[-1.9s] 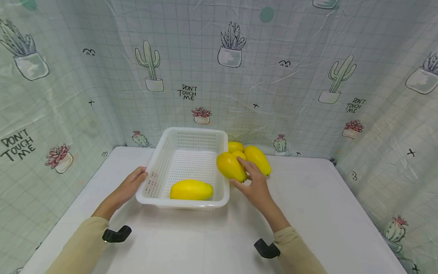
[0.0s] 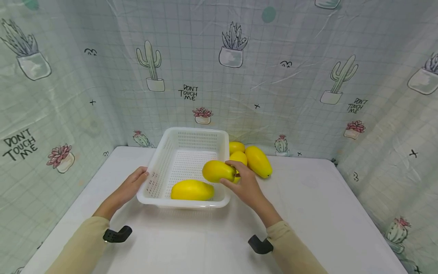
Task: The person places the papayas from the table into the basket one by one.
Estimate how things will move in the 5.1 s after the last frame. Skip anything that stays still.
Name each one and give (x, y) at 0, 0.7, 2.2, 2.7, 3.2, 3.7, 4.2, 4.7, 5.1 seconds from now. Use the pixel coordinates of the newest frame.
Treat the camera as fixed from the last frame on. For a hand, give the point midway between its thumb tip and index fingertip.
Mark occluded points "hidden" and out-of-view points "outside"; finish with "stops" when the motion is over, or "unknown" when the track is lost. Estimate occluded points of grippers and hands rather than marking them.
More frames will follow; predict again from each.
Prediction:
small yellow-green papaya: (218, 172) (207, 172) stops
right hand: (222, 172) (220, 173) (238, 171) (243, 171) (248, 171) (252, 170) (255, 169) (259, 168) (261, 168)

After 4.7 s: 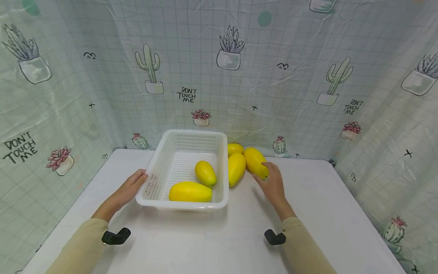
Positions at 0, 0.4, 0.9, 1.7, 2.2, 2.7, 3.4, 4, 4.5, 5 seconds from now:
right hand: (257, 169) (259, 169) (262, 168) (263, 167) (262, 168) (262, 167) (262, 167) (263, 167) stops

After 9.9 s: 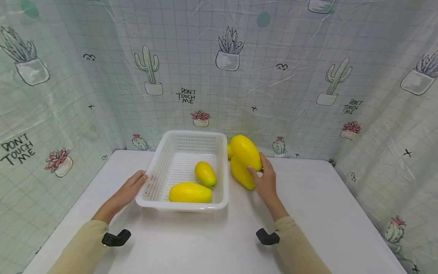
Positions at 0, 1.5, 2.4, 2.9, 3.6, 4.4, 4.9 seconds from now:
large yellow papaya: (246, 153) (232, 154) (228, 153) (224, 153) (200, 172) stops
right hand: (253, 159) (239, 158) (237, 155) (236, 153) (241, 156) (247, 162) unknown

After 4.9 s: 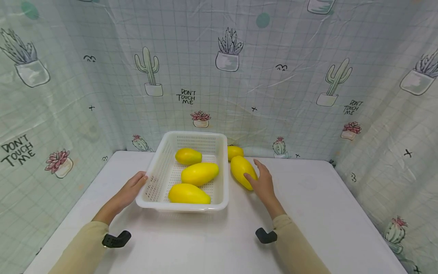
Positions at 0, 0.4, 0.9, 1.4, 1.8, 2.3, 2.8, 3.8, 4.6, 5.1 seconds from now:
large yellow papaya: (244, 173) (244, 173) (244, 173) (244, 173) (243, 174) (242, 173) (242, 167) (240, 160) (235, 157) (231, 156)

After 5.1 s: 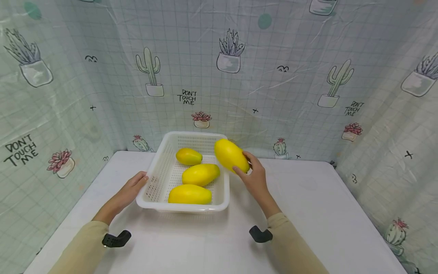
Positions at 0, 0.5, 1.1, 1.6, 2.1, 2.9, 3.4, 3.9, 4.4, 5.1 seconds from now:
large yellow papaya: (232, 157) (227, 156) (216, 158) (208, 168) stops

